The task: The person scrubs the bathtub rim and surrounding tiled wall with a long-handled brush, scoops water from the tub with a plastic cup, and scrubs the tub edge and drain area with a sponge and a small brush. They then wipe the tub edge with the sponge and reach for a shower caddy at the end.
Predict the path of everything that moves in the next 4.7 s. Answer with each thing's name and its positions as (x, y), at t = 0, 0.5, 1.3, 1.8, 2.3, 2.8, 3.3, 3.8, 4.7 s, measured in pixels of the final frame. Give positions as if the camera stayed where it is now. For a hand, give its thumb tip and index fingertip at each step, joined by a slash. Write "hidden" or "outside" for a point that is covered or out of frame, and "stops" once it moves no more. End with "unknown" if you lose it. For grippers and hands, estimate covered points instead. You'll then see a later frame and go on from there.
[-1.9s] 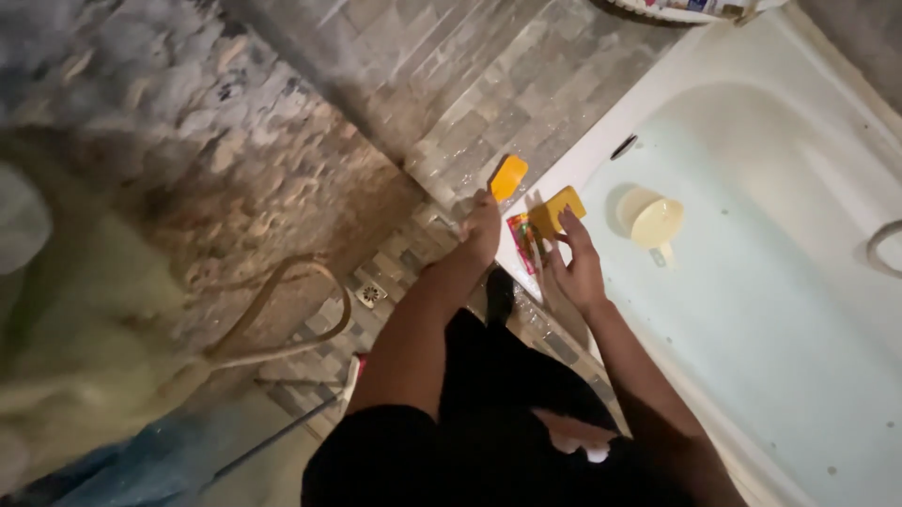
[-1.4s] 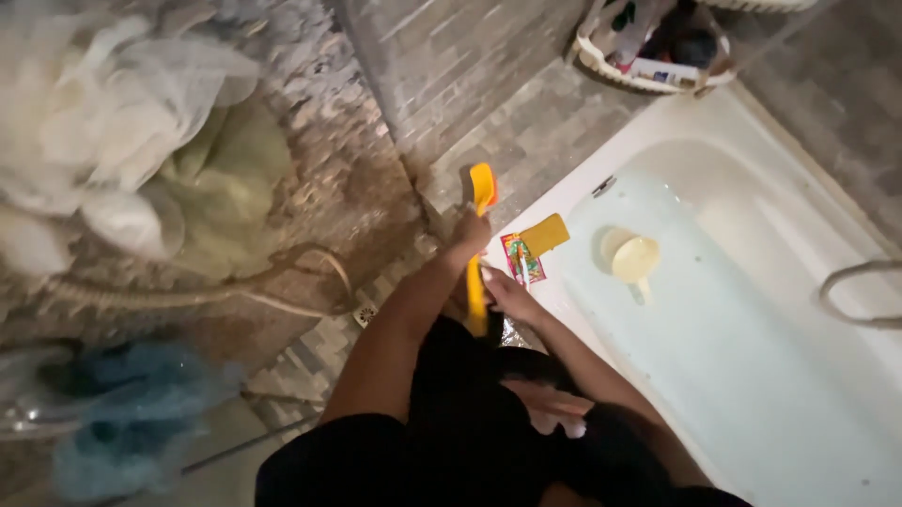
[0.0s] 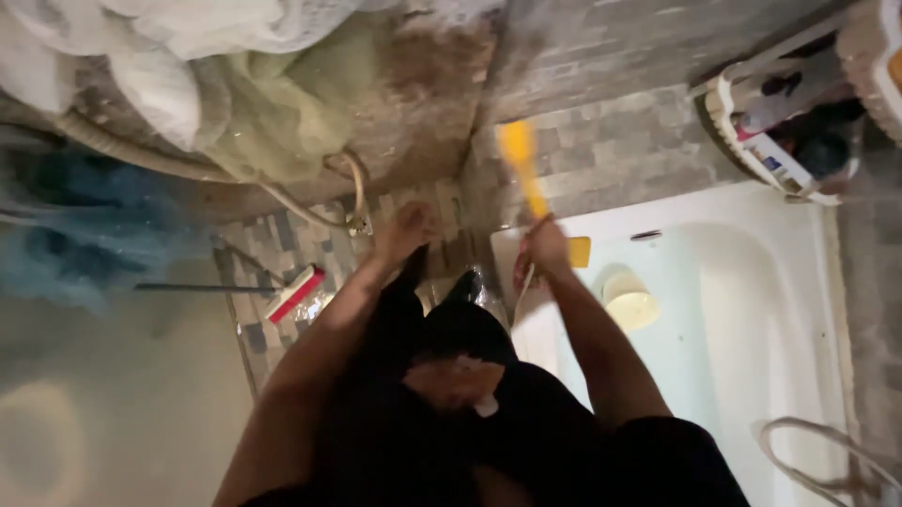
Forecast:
yellow long-handled brush with orange bristles: (534, 197) (549, 185) (556, 127) (570, 134) (541, 154) (531, 158) (541, 143) (557, 143) (560, 169)
left hand: (423, 214)/(429, 208) (429, 222)/(428, 207) (409, 185)/(418, 184) (416, 184)/(423, 179) (411, 186)/(435, 189) (432, 181)/(448, 186) (450, 190)/(459, 184) (448, 173)/(457, 174) (435, 188)/(445, 176)
right hand: (537, 220)/(543, 224) (545, 206)/(566, 211) (522, 144)/(511, 151) (527, 163)/(517, 167) (511, 177)/(517, 176) (552, 157)/(544, 161) (580, 140)/(566, 147) (533, 169)/(544, 167) (548, 192)/(548, 187)

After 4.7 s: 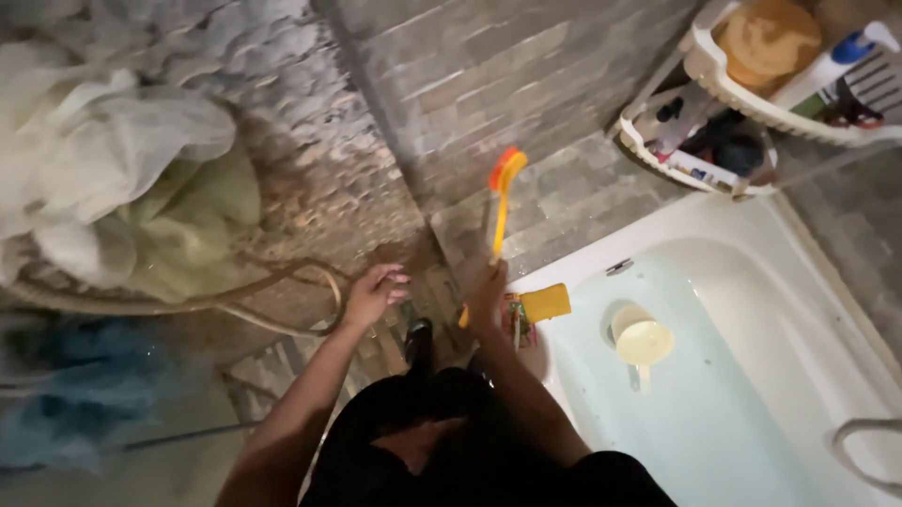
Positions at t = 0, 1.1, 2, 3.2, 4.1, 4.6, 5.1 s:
yellow long-handled brush with orange bristles: (499, 232) (571, 182) (561, 187) (591, 182) (570, 180) (521, 225) (470, 240)
left hand: (391, 278)/(399, 265) (418, 255)/(430, 260) (434, 274)/(441, 260) (439, 271)/(444, 263) (441, 267)/(446, 262) (439, 272)/(450, 271) (426, 276)/(433, 274)
right hand: (494, 255)/(495, 251) (537, 211)/(526, 219) (532, 218)/(523, 227) (565, 202)/(551, 213) (547, 191)/(548, 192) (515, 225)/(511, 232) (479, 248)/(474, 251)

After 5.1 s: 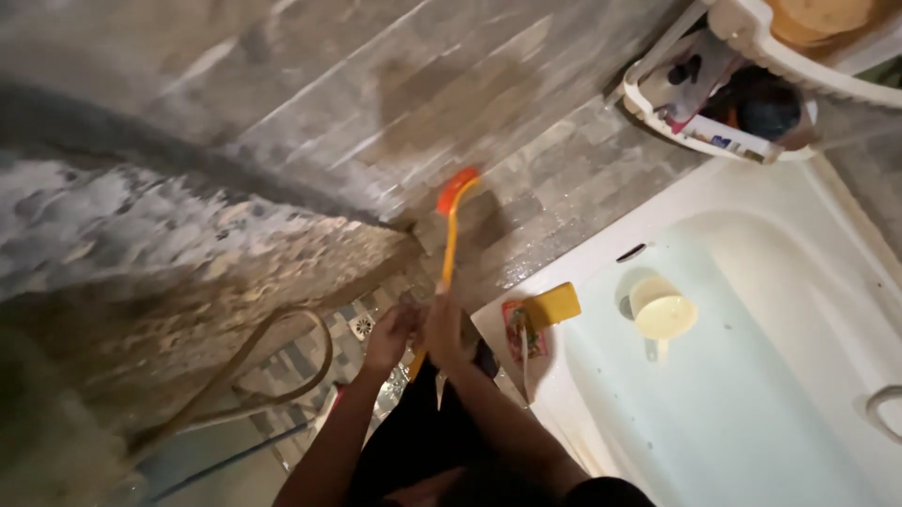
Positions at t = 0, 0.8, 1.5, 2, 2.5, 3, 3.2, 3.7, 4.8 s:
yellow long-handled brush with orange bristles: (448, 265) (405, 286) (442, 240) (452, 238) (451, 235) (416, 255) (391, 281) (414, 263) (511, 254)
cream plastic cup with handle: (661, 311) (661, 311) (661, 311) (661, 311) (661, 311) (661, 311) (661, 311) (661, 311) (665, 349)
left hand: (406, 318)/(414, 312) (348, 346)/(354, 337) (312, 333)/(322, 328) (313, 337)/(323, 334) (319, 337)/(326, 326) (323, 338)/(332, 329) (327, 343)/(333, 334) (315, 358)/(320, 346) (485, 359)/(487, 344)
right hand: (459, 273)/(455, 275) (386, 316)/(382, 316) (415, 273)/(403, 277) (423, 260)/(411, 269) (422, 258)/(419, 262) (396, 274)/(397, 271) (374, 298)/(375, 292) (403, 270)/(392, 280) (658, 377)/(682, 397)

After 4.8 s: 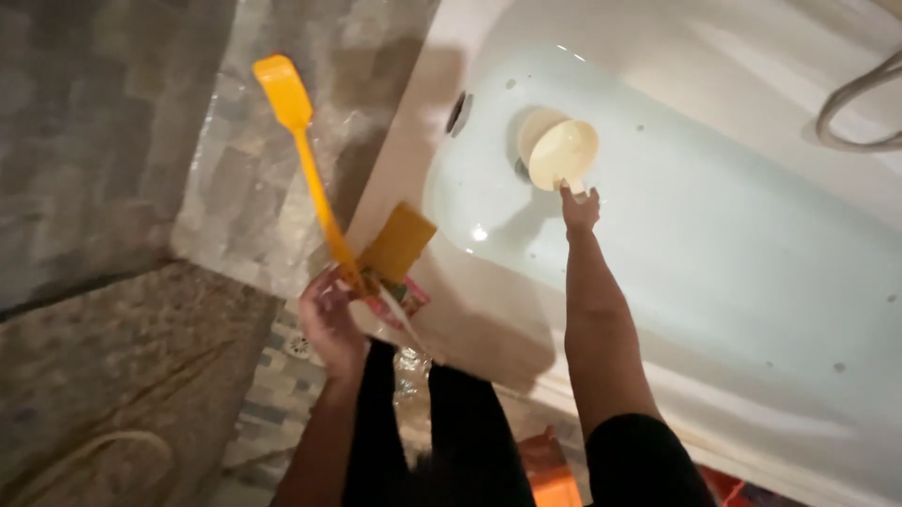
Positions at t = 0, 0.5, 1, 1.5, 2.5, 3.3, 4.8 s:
cream plastic cup with handle: (558, 151) (545, 163) (497, 134) outside (552, 210) (193, 160) (457, 29)
left hand: (337, 291)/(328, 276) (349, 271)/(347, 251) (300, 367)/(288, 352) outside outside outside (462, 453)/(447, 437)
right hand: (556, 180)/(591, 182) (518, 201)/(529, 202) (494, 164)/(494, 190) outside/(111, 8) (537, 235)/(548, 250) (239, 174)/(260, 188) (469, 82)/(476, 88)

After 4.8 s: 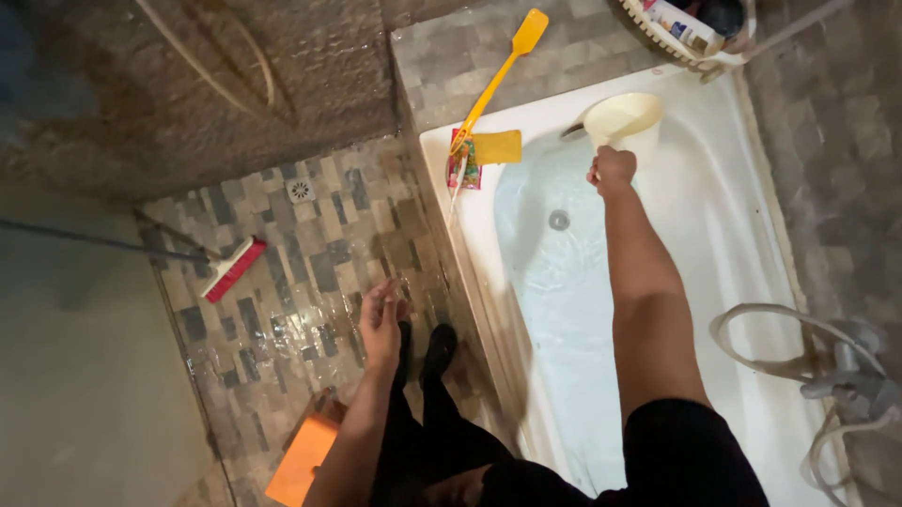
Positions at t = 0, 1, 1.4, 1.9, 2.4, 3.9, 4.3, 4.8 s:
cream plastic cup with handle: (623, 124) (572, 91) (552, 34) (563, 146) (532, 221) (666, 128) (615, 254) (569, 256)
left hand: (389, 297)/(388, 282) (359, 312)/(354, 298) (356, 312)/(352, 298) (362, 316)/(361, 302) (362, 336)/(358, 321) (394, 328)/(396, 312) (418, 299)/(416, 284) (427, 290)/(427, 274)
right hand: (600, 149)/(600, 155) (550, 118)/(550, 121) (533, 78)/(535, 79) (552, 178)/(557, 185) (528, 259)/(530, 264) (603, 181)/(618, 167) (576, 276)/(582, 280) (554, 279)/(548, 283)

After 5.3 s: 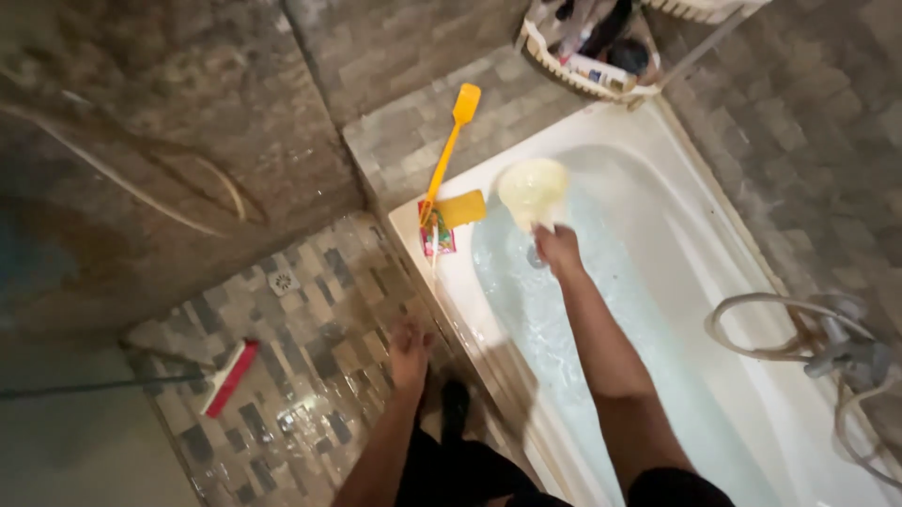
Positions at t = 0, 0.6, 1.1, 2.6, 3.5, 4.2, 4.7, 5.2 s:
yellow long-handled brush with orange bristles: (448, 149) (448, 149) (448, 149) (448, 149) (401, 139) (459, 206) (432, 217) (438, 217)
cream plastic cup with handle: (534, 193) (476, 59) (534, 203) (503, 289) (462, 243) stops
flat yellow sponge: (461, 208) (461, 208) (461, 208) (461, 208) (461, 208) (461, 208) (395, 221) (402, 228)
left hand: (416, 331)/(413, 319) (352, 305)/(353, 295) (379, 318)/(378, 307) (379, 394)/(367, 378) (331, 191)/(328, 171) (384, 141)/(397, 125) (347, 163)/(362, 158) (350, 203)/(345, 190)
right hand: (534, 227)/(536, 238) (469, 102)/(467, 111) (522, 220)/(524, 233) (508, 298)/(521, 299) (373, 141)/(384, 138) (428, 177)/(432, 188) (392, 196)/(395, 207) (394, 204)/(402, 211)

